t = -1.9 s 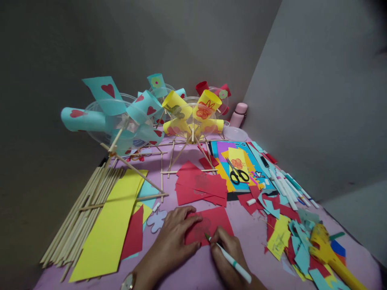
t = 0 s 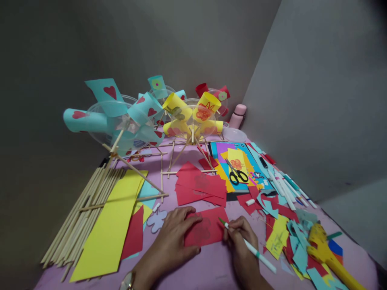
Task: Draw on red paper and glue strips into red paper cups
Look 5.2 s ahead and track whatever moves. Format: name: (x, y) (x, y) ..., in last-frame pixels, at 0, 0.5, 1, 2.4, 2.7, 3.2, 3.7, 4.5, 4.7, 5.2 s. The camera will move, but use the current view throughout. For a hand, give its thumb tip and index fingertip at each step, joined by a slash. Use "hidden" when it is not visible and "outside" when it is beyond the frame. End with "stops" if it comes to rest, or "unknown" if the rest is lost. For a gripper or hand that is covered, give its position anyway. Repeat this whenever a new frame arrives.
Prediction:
white marker with green tip: (249, 246) (236, 252) (234, 252) (236, 249) (230, 240) (233, 240) (231, 241) (232, 226) (239, 232) (230, 242)
left hand: (191, 249)/(203, 221) (198, 241)/(203, 220) (195, 241)/(203, 219) (195, 243)/(198, 215) (194, 242)/(198, 215) (198, 251)/(201, 220) (196, 252)/(194, 214) (192, 242)/(193, 219) stops
right hand: (229, 229)/(233, 236) (218, 243)/(220, 247) (218, 241)/(218, 245) (220, 232)/(220, 235) (216, 223)/(216, 224) (219, 225)/(219, 226) (220, 227)/(218, 227) (215, 215)/(214, 216) (223, 212)/(223, 212) (217, 227)/(213, 227)

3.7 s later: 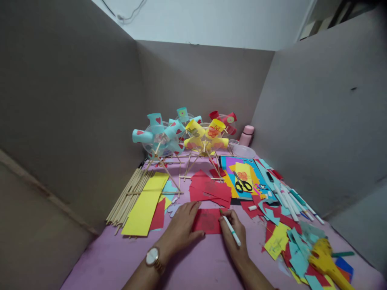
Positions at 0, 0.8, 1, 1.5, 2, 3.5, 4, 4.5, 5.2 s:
white marker with green tip: (231, 230) (232, 217) (238, 224) (230, 230) (228, 227) (225, 231) (225, 231) (234, 230) (233, 228)
left hand: (203, 234)/(204, 205) (201, 228)/(203, 211) (200, 228)/(203, 212) (201, 225)/(203, 211) (199, 226)/(204, 209) (199, 227)/(203, 209) (199, 227)/(204, 209) (198, 228)/(203, 209) (202, 228)/(202, 206)
right hand: (223, 217)/(222, 218) (219, 206)/(219, 208) (226, 206)/(226, 208) (220, 217)/(217, 217) (215, 219)/(216, 221) (215, 223)/(214, 223) (216, 221)/(216, 224) (221, 221)/(222, 224) (219, 219)/(221, 222)

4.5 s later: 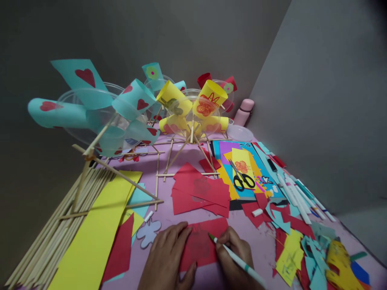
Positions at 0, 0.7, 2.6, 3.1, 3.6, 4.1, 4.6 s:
white marker with green tip: (237, 259) (238, 261) (226, 236) (228, 259) (231, 258) (230, 263) (230, 268)
small white marker cap: hidden hidden hidden (280, 218) (266, 224) (249, 232) (257, 234)
right hand: (218, 245)/(219, 250) (216, 244)/(218, 249) (225, 249)/(214, 244) (275, 217)/(264, 205) (257, 216)/(254, 218) (259, 232)/(243, 220) (261, 225)/(250, 214)

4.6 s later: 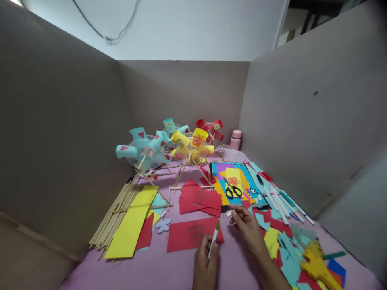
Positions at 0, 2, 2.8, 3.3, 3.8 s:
white marker with green tip: (213, 241) (206, 231) (205, 234) stops
small white marker cap: (232, 220) (218, 217) (222, 217) stops
left hand: (218, 240)/(220, 246) (206, 231)/(208, 229) (207, 236)/(209, 233) stops
right hand: (232, 211)/(230, 209) (220, 216)/(219, 218) (222, 214)/(221, 221) (225, 212)/(224, 222) (224, 214)/(222, 214)

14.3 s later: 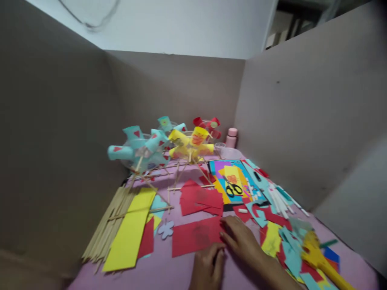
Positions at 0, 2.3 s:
red paper strip with drawing: (198, 236) (208, 234)
left hand: (223, 252)/(229, 251) (197, 233)/(198, 222)
right hand: (224, 231)/(220, 224) (255, 185)/(256, 189)

